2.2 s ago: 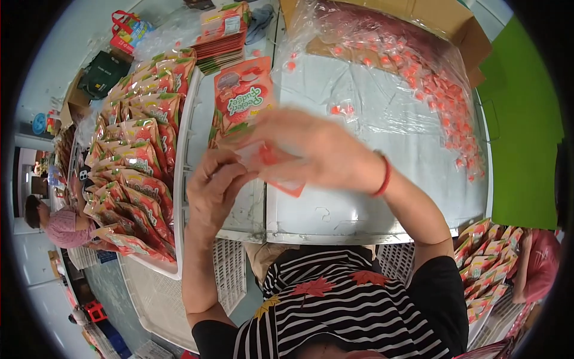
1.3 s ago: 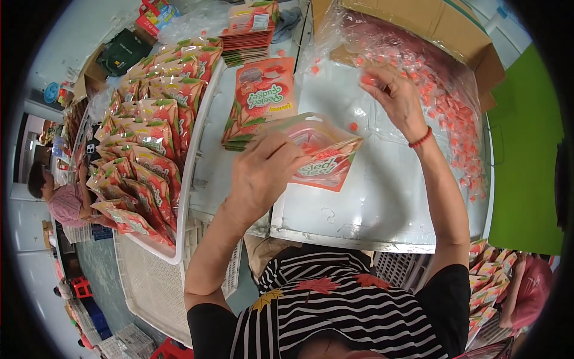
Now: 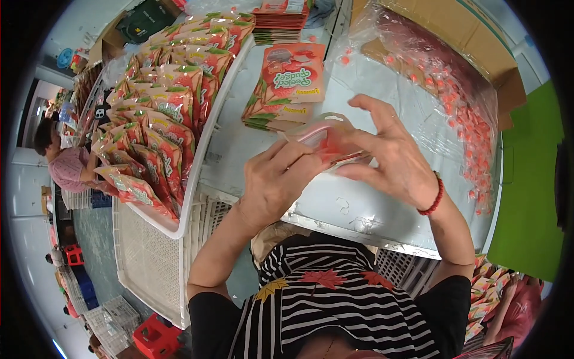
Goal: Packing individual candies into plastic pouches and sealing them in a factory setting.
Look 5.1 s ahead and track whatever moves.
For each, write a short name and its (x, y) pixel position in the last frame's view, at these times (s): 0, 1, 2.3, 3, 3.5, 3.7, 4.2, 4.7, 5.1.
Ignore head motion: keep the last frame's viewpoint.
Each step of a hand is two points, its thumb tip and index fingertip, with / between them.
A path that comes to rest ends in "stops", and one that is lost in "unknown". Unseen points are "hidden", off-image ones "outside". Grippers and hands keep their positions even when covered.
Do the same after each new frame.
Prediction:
red Peeled Fudge pouch: (325, 145) (326, 152) (338, 152) (313, 174) (310, 178) (300, 169) (289, 187) (222, 233) (133, 207)
left hand: (315, 173)/(319, 160) (307, 137)/(317, 131) (291, 150)/(302, 152) (291, 146)/(302, 139) (283, 152)/(289, 140) (274, 151)/(282, 142) (253, 180)/(254, 172) (182, 228)/(183, 222) (119, 231)/(117, 220)
right hand: (345, 155)/(346, 136) (363, 166)/(357, 145) (369, 137)/(365, 129) (338, 180)/(336, 156) (327, 161)/(323, 145) (319, 158)/(319, 138) (284, 176)/(303, 163) (229, 235)/(234, 220) (127, 216)/(130, 203)

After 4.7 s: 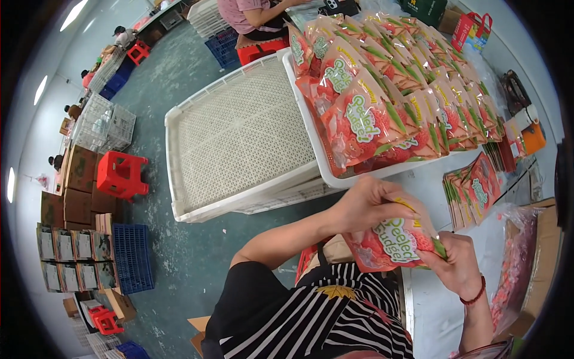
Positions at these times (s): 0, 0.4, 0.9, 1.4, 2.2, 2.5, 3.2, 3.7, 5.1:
red Peeled Fudge pouch: (393, 238) (354, 120) (336, 96) (327, 92) (358, 102) stops
red Peeled Fudge pouch: (480, 188) (480, 188) (480, 188) (480, 188) (480, 188) (485, 195) (470, 235) (469, 247) (460, 260)
left hand: (408, 215)/(411, 210) (304, 108)/(305, 95) (325, 106)/(318, 92) (324, 109)/(315, 93) (463, 201)/(472, 197) (466, 206)/(472, 209) (460, 257)/(459, 251) (450, 273)/(461, 271) (445, 274)/(474, 263)
right hand: (419, 255)/(434, 252) (376, 133)/(385, 128) (344, 97)/(358, 91) (405, 200)/(410, 189) (415, 262)/(415, 257) (416, 260)/(416, 254) (461, 269)/(454, 266) (446, 275)/(445, 275) (479, 284)/(478, 275)

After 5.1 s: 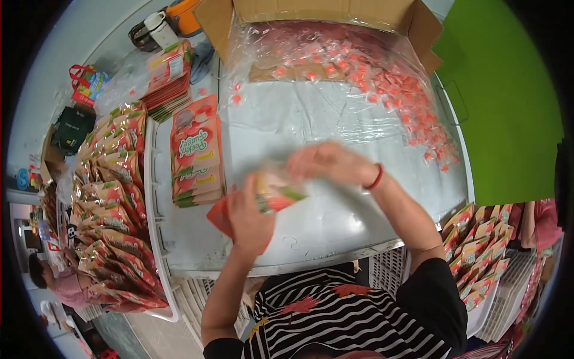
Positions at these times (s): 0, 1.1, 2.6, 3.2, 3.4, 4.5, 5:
red Peeled Fudge pouch: (258, 199) (235, 228) (223, 240) (221, 235) (216, 236) (226, 227) (221, 228)
bunch of wrapped red candies: hidden (336, 132) (292, 168) (279, 170) (271, 183) (278, 192) (278, 192)
left hand: (283, 209)/(264, 179) (252, 229)/(207, 209) (244, 236)/(197, 220) (237, 232)/(196, 217) (233, 235)/(188, 221) (240, 227)/(200, 212) (239, 229)/(196, 212)
right hand: (305, 160)/(297, 153) (333, 154)/(342, 110) (297, 135)/(288, 127) (274, 192)/(264, 163) (257, 205)/(248, 181) (392, 150)/(392, 139) (321, 130)/(335, 106)

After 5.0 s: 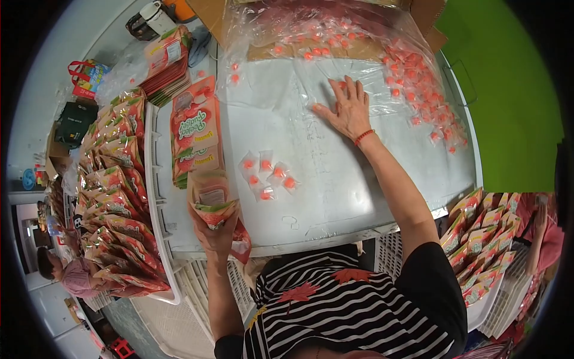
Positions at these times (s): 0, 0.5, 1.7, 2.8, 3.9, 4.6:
red Peeled Fudge pouch: (215, 208) (212, 211) (217, 207) (224, 217) (235, 208) (194, 216)
bunch of wrapped red candies: (266, 175) (266, 175) (266, 175) (266, 167) (240, 172) (255, 168)
left hand: (236, 209)/(192, 194) (232, 212)/(189, 201) (235, 207)/(196, 192) (242, 222)/(202, 198) (268, 194)/(229, 165) (223, 217)/(182, 209)
right hand: (318, 106)/(331, 82) (311, 119)/(310, 100) (367, 113)/(367, 97) (300, 174)/(295, 140) (230, 181)/(228, 167) (239, 198)/(229, 167)

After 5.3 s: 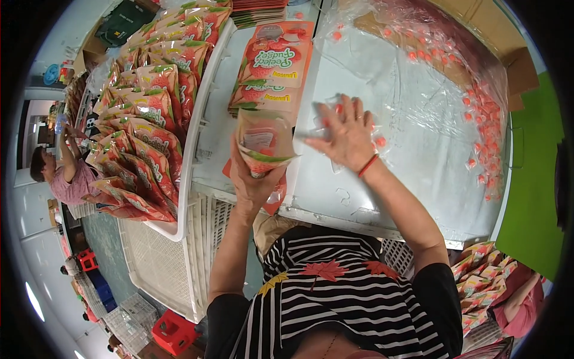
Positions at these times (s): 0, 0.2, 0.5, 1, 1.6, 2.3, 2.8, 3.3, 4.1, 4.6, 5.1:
red Peeled Fudge pouch: (263, 154) (275, 150) (283, 148) (287, 150) (270, 151) (251, 155) (247, 157) (287, 148) (303, 140) (310, 178) (287, 147)
bunch of wrapped red candies: (345, 131) (339, 130) (347, 112) (314, 128) hidden hidden hidden hidden hidden hidden hidden
small handful of wrapped red candies: (378, 144) (378, 144) (378, 144) (378, 144) (383, 132) (327, 113) (312, 149) (348, 106) hidden hidden hidden
left hand: (285, 162)/(235, 130) (296, 163)/(251, 127) (308, 158)/(274, 116) (317, 159)/(292, 114) (294, 164)/(243, 127) (275, 163)/(224, 136) (272, 168)/(217, 141) (313, 165)/(274, 119) (344, 142)/(307, 102) (314, 107)/(318, 108) (275, 112)/(286, 117)
right hand: (313, 139)/(325, 105) (317, 141)/(320, 118) (336, 105)/(339, 106) (303, 130)/(306, 119) (359, 154)/(383, 121) (324, 109)/(325, 103) (298, 160)/(305, 137) (350, 80)/(344, 87) (313, 134)/(326, 122) (315, 157)/(314, 143) (316, 168)/(310, 148)

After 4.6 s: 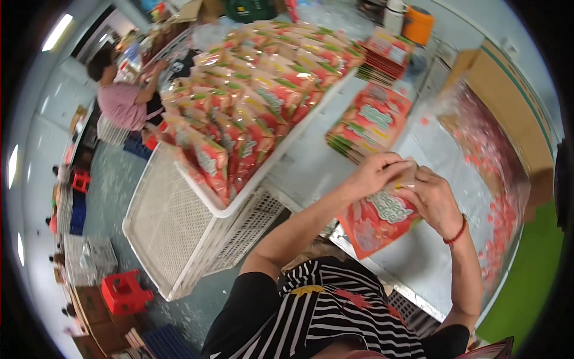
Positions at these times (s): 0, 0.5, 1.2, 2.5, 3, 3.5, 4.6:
red Peeled Fudge pouch: (381, 214) (379, 184) (403, 218) (383, 216) (370, 218) (351, 204) (164, 151)
left hand: (403, 165)/(401, 167) (383, 156)/(385, 163) (404, 185)/(402, 191) (387, 191)/(389, 187) (370, 190)/(373, 186) (344, 173)/(347, 175) (206, 167)/(168, 164)
right hand: (398, 198)/(400, 189) (394, 206)/(399, 190) (420, 229)/(429, 228) (399, 210)/(409, 206) (382, 208)/(395, 203) (376, 211)/(391, 209) (163, 158)/(175, 152)

